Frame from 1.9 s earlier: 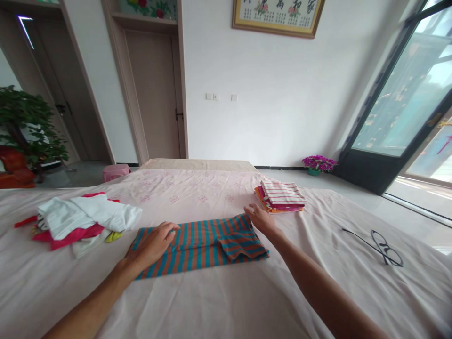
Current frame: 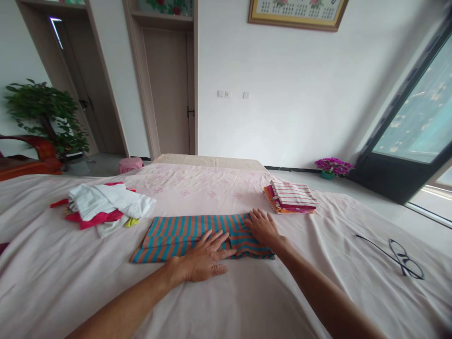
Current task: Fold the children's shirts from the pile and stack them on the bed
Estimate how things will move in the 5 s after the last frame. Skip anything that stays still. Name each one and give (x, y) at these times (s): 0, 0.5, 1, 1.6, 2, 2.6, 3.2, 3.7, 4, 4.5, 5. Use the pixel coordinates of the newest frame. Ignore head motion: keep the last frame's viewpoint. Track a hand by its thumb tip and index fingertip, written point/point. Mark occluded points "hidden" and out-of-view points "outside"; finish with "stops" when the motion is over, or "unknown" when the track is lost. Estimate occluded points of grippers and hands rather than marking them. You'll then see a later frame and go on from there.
teal and orange striped shirt: (201, 235) (205, 237) (203, 238) (205, 236) (221, 236) (227, 237) (227, 237) (228, 238) (230, 237) (227, 238) (225, 237)
left hand: (227, 270)/(236, 251) (175, 237)/(176, 223) (155, 232)/(146, 224) (164, 221)/(165, 218) (207, 218)/(202, 217) (221, 228)/(220, 224) (224, 235)/(219, 219) (226, 237)/(223, 220) (219, 227)/(217, 218) (198, 219)/(193, 212) (205, 226)/(203, 225)
right hand: (247, 222)/(247, 212) (232, 235)/(230, 219) (224, 246)/(221, 226) (219, 249)/(213, 229) (233, 224)/(228, 216) (232, 230)/(226, 219) (230, 233)/(224, 219) (226, 240)/(225, 223) (243, 218)/(240, 211) (243, 225)/(243, 213) (227, 242)/(223, 226)

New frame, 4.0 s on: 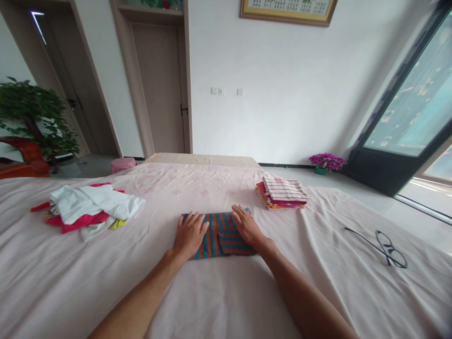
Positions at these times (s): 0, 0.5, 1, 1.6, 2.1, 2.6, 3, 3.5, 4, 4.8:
teal and orange striped shirt: (219, 234) (217, 236) (213, 235) (240, 234) (250, 228) (246, 229) (242, 232) (242, 234) (243, 233) (286, 186)
left hand: (208, 225)/(207, 216) (187, 218)/(182, 211) (191, 224)/(192, 223) (233, 206)/(231, 203) (243, 224)/(237, 211) (253, 241)/(243, 219) (245, 243)/(234, 217) (195, 238)/(195, 222) (194, 239)/(198, 226) (196, 239)/(199, 228)
right hand: (232, 215)/(230, 208) (233, 222)/(233, 210) (216, 240)/(213, 224) (227, 211)/(222, 208) (256, 224)/(248, 213) (252, 223)/(248, 210) (246, 227)/(242, 216) (251, 227)/(254, 222) (245, 226)/(247, 226) (290, 186)/(293, 183)

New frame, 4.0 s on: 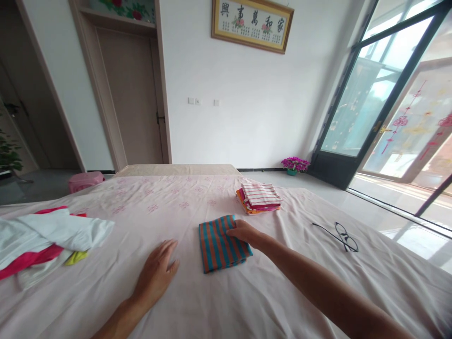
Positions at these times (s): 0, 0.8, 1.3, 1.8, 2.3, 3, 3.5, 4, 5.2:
teal and orange striped shirt: (223, 244) (261, 191) (261, 190) (257, 190) stops
white T-shirt with CHINA print: (48, 234) (48, 234) (48, 234) (48, 234) (48, 234) (48, 234) (48, 234) (40, 231) (120, 242)
left hand: (174, 259)/(177, 243) (175, 259)/(179, 245) (176, 259)/(180, 245) (175, 260)/(181, 246) (175, 261)/(183, 245) (172, 260)/(181, 245) (102, 241)/(100, 231) (82, 242)/(79, 238) (118, 236)/(111, 228)
right hand: (226, 236)/(228, 235) (265, 191)/(267, 188) (262, 195)/(265, 190) (253, 184)/(254, 177) (247, 189)/(245, 186) (235, 194)/(233, 189) (210, 231)/(208, 223) stops

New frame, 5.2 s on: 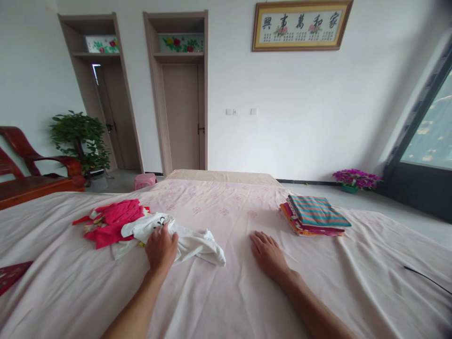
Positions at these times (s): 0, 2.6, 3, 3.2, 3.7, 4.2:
white T-shirt with CHINA print: (175, 238) (221, 193) (223, 210) (224, 229) (223, 245) (222, 246)
left hand: (174, 232)/(168, 225) (171, 159)/(170, 165) unknown
right hand: (255, 247)/(251, 237) (281, 165)/(278, 168) (285, 218)/(283, 223) (283, 241)/(281, 248) (297, 269)/(291, 262) (297, 285)/(288, 254)

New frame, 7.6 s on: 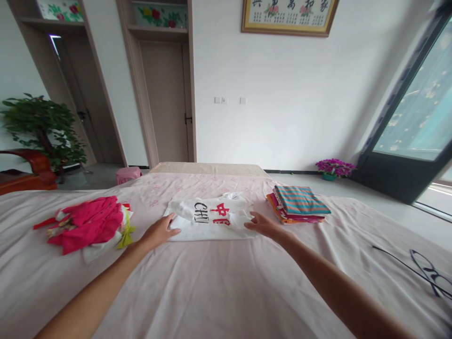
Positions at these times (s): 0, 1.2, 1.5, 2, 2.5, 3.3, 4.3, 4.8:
white T-shirt with CHINA print: (210, 218) (206, 239) (204, 240) (205, 241) (206, 242) (207, 244) (208, 227) (209, 239)
left hand: (176, 230)/(175, 216) (193, 236)/(192, 225) (157, 234)/(155, 225) (149, 287)/(162, 258) (128, 289)/(143, 284) (129, 288)/(136, 283) (159, 228)/(155, 217) (147, 251)/(153, 239)
right hand: (250, 229)/(247, 216) (235, 225)/(234, 214) (242, 224)/(242, 217) (253, 261)/(252, 249) (289, 319)/(263, 299) (277, 303)/(276, 307) (258, 231)/(258, 220) (273, 245)/(268, 235)

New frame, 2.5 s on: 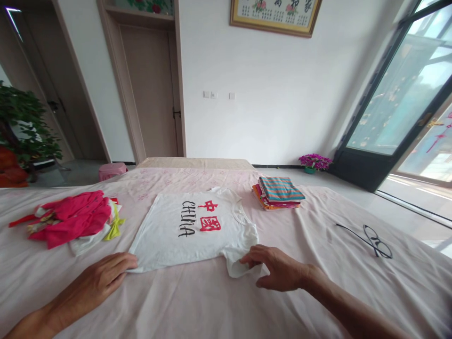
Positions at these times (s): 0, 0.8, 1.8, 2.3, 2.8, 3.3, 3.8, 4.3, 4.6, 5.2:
white T-shirt with CHINA print: (196, 227) (196, 228) (198, 216) (199, 225) stops
left hand: (122, 273)/(137, 268) (123, 271)/(130, 267) (151, 218)/(145, 209) (139, 239)/(145, 228) (176, 244)/(180, 228) (166, 240)/(168, 225) (197, 217)/(195, 225) (220, 216)/(220, 217) (222, 216)/(219, 208) (223, 218)/(222, 201)
right hand: (265, 280)/(245, 268) (256, 269)/(255, 273) (243, 216)/(244, 207) (256, 227)/(252, 220) (220, 232)/(217, 218) (229, 221)/(227, 212) (238, 208)/(240, 212) (242, 207)/(241, 209) (241, 209)/(243, 214) (240, 209)/(238, 204)

